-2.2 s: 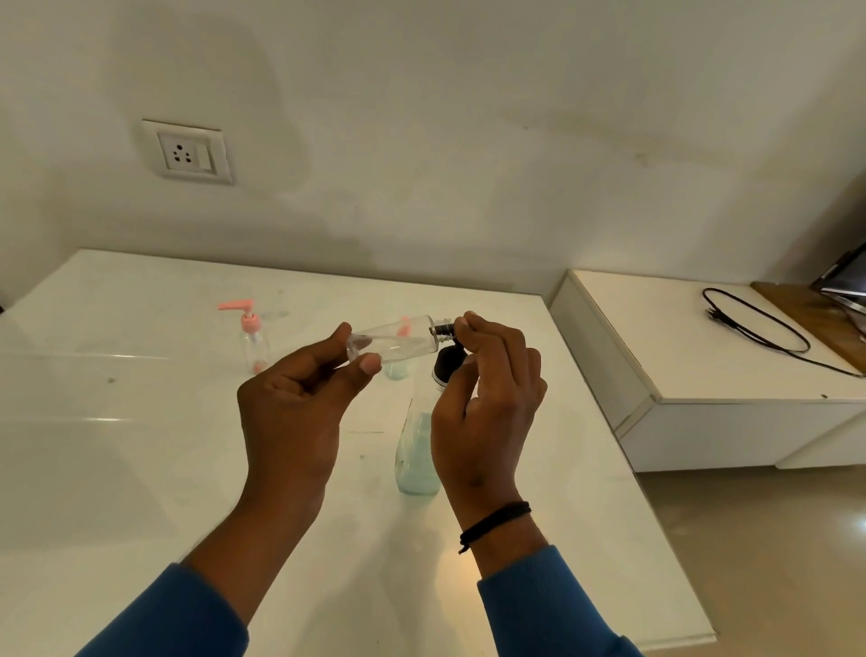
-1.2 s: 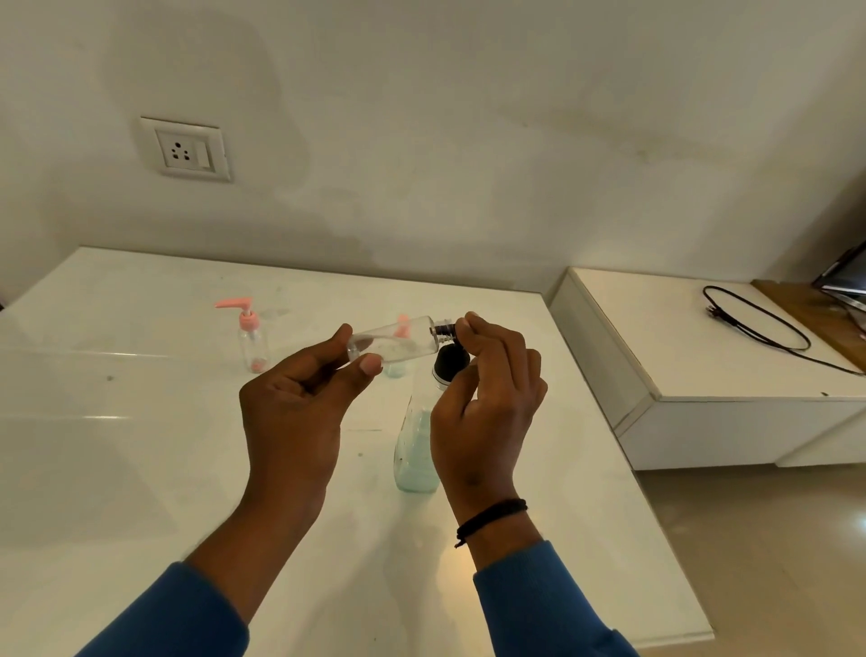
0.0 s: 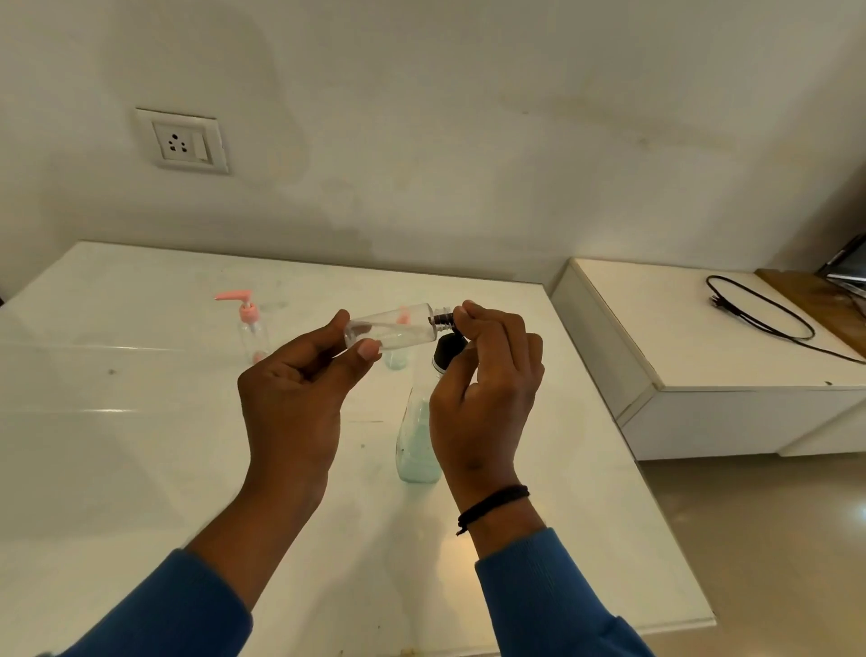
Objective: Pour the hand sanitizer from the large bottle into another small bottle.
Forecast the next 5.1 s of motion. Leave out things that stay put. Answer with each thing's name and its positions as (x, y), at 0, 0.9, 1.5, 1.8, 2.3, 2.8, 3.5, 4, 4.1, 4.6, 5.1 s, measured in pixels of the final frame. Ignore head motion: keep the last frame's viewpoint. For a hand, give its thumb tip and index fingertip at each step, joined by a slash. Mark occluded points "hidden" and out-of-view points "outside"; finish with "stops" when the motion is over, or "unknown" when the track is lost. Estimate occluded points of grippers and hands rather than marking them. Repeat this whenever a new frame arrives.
left hand: (371, 343)/(346, 314) (373, 338)/(354, 304) (371, 334)/(349, 298) (370, 335)/(351, 300) (373, 333)/(349, 295) (376, 337)/(355, 301) (369, 337)/(348, 304) (376, 336)/(356, 301) (377, 340)/(357, 305) stops

